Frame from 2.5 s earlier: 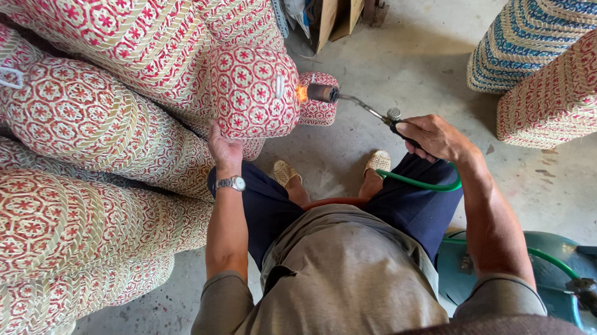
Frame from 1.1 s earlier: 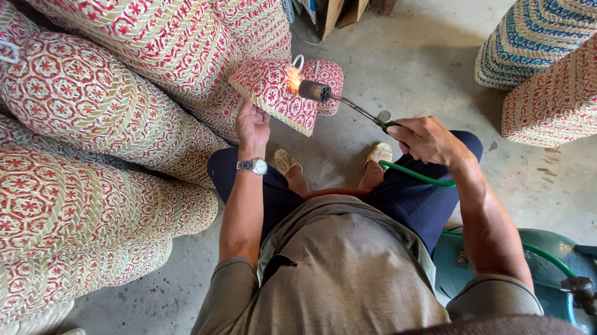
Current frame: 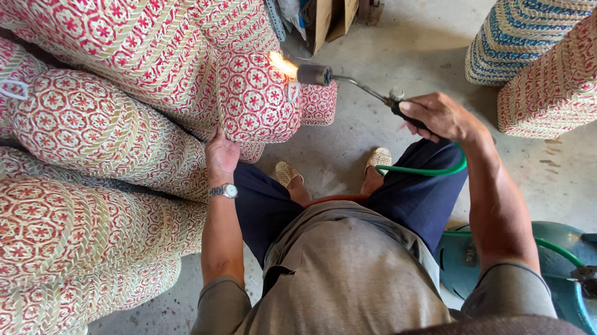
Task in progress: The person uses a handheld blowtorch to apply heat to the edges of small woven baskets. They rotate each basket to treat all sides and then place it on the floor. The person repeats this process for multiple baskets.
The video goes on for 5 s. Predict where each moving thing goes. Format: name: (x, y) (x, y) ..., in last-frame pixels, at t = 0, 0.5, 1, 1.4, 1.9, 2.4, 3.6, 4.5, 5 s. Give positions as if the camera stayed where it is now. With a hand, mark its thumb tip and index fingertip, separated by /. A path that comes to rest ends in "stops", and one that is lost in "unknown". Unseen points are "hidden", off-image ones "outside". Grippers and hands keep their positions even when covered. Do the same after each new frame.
handheld blowtorch with green hose: (371, 92) (342, 110) (390, 45) (405, 44) (395, 48) (388, 51) (357, 70) (321, 92) (402, 55)
small red-patterned woven basket: (258, 96) (266, 95) (301, 84) (298, 82) (292, 99) (293, 92) (302, 97) stops
left hand: (218, 126)/(223, 117) (257, 119)/(258, 112) (266, 109)/(271, 100) (265, 97)/(270, 90) (258, 107)/(263, 107) (294, 100)/(287, 87) (274, 92)/(264, 90) (295, 149)/(289, 137) (317, 143)/(316, 131)
right hand: (402, 105)/(411, 129) (376, 123)/(387, 140) (404, 68)/(400, 90) (412, 60)/(402, 76) (404, 67)/(395, 80) (398, 69)/(391, 86) (368, 92)/(368, 102) (329, 113)/(334, 124) (390, 89)/(391, 100)

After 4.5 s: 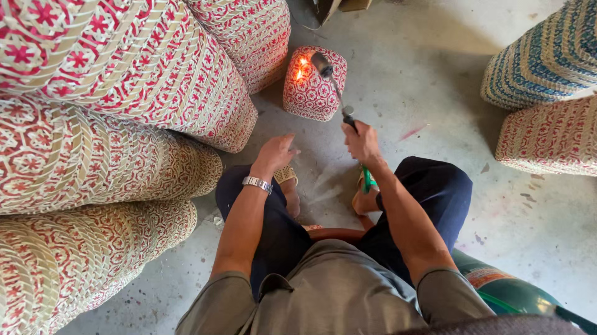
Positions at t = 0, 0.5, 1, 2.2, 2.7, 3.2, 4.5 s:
handheld blowtorch with green hose: (340, 97) (454, 90) (415, 87) (369, 103) (377, 104) (362, 103) (430, 117)
long stack of red woven baskets: (550, 138) (550, 138) (550, 138) hidden outside hidden (441, 137)
left hand: (298, 152)/(293, 136) (323, 149)/(324, 134) (365, 136)/(369, 128) (370, 139)/(373, 127) (378, 141)/(382, 129) (367, 143)/(372, 128) (339, 150)/(329, 138)
right hand: (344, 125)/(347, 137) (427, 129)/(424, 139) (392, 142)/(402, 126) unknown

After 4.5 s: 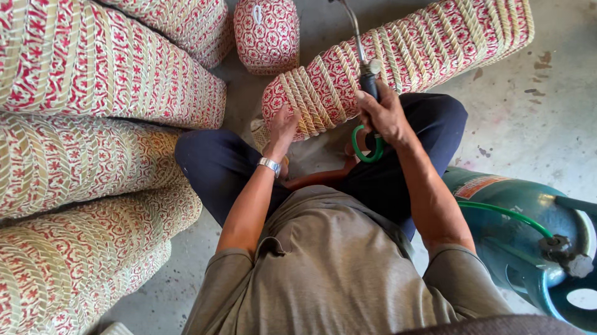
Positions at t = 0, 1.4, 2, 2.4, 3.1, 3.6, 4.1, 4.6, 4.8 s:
handheld blowtorch with green hose: (360, 48) (386, 33) (386, 30) (380, 28) (422, 32) (368, 55) (409, 55) (402, 76) (395, 79)
long stack of red woven baskets: (401, 65) (386, 32) (475, 85) stops
short stack of red woven baskets: hidden hidden (280, 125) (270, 143) (233, 122) (285, 127) (327, 145) (191, 163) (177, 176)
left hand: (300, 113)/(291, 104) (316, 117)/(324, 106) (291, 147)/(290, 140) (294, 154)/(290, 138) (180, 103)/(178, 107) (259, 92)/(270, 94) (310, 91)/(320, 97) (185, 130)/(202, 130) (167, 140)/(188, 145)
right hand: (358, 93)/(361, 98) (365, 87)/(371, 85) (366, 84)/(374, 83) (361, 81)/(370, 82) (391, 82)/(394, 83) (342, 106)/(350, 108) (365, 106)/(378, 109) (363, 123)/(372, 124) (359, 128)/(370, 129)

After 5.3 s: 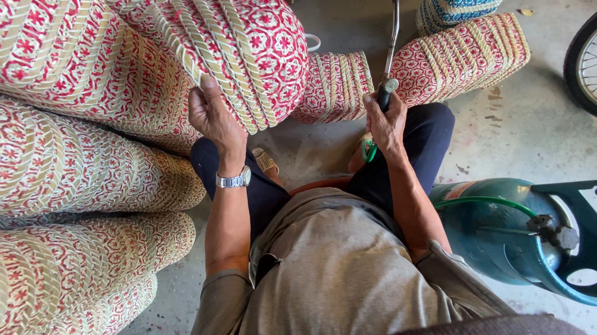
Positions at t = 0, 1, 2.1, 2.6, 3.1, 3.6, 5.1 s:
handheld blowtorch with green hose: (391, 54) (375, 47) (347, 67) (330, 76) (321, 75) (325, 72) (333, 83)
short stack of red woven baskets: (243, 58) (239, 59) (326, 100) (316, 110) stops
small red-patterned woven basket: hidden hidden (288, 112) (250, 83) (227, 83) (211, 88) (201, 73)
left hand: (206, 83)/(218, 93) (202, 80)/(214, 90) (266, 102)/(274, 109) (230, 79)/(238, 88) (176, 72)/(189, 89) (139, 83)/(153, 103) (145, 104)/(160, 79)
right hand: (366, 96)/(371, 103) (354, 87)/(359, 92) (334, 102)/(347, 104) (346, 107)/(354, 107) (351, 102)/(369, 101) (353, 102)/(368, 95) (360, 113)/(378, 109)

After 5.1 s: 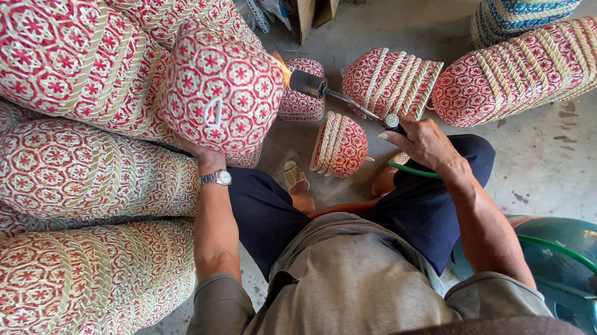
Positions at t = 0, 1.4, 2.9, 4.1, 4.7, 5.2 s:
handheld blowtorch with green hose: (354, 104) (351, 102) (345, 116) (364, 81) (367, 83) (354, 58)
small red-patterned woven basket: (224, 91) (232, 86) (245, 83) (242, 78) (242, 72) (267, 78)
left hand: (171, 123)/(185, 99) (177, 115)/(185, 99) (215, 101)/(218, 88) (199, 97)/(203, 93) (276, 112)/(273, 105) (295, 131)/(298, 125)
right hand: (383, 137)/(403, 133) (383, 131)/(398, 123) (378, 138)/(391, 126) (393, 115)/(414, 116) (396, 114)/(421, 115) (376, 93)/(396, 93)

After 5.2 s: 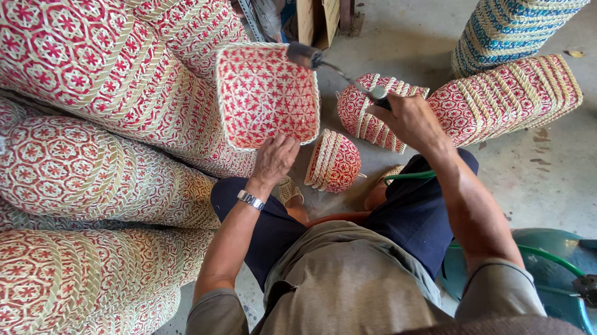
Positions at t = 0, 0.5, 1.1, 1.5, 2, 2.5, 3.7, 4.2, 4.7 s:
handheld blowtorch with green hose: (350, 80) (362, 85) (366, 67) (365, 64) (346, 82) (318, 116) (314, 138) (313, 140) (319, 119)
small red-patterned woven basket: (268, 95) (271, 97) (287, 106) (310, 109) (318, 151) (304, 116) (267, 99) (245, 100) (261, 110)
left hand: (292, 146)/(295, 140) (292, 149)/(296, 144) (317, 155)/(319, 145) (337, 155)/(323, 129) (290, 118)/(278, 131) (271, 126)/(273, 123) (258, 142)/(249, 135) (246, 143)/(231, 139) (262, 153)/(249, 149)
right hand: (369, 111)/(387, 113) (375, 115)/(396, 120) (350, 120)/(371, 127) (356, 115)/(371, 118) (357, 132)/(372, 128) (346, 143)/(354, 131) (338, 155)/(350, 151) (342, 161)/(354, 156) (339, 148)/(350, 139)

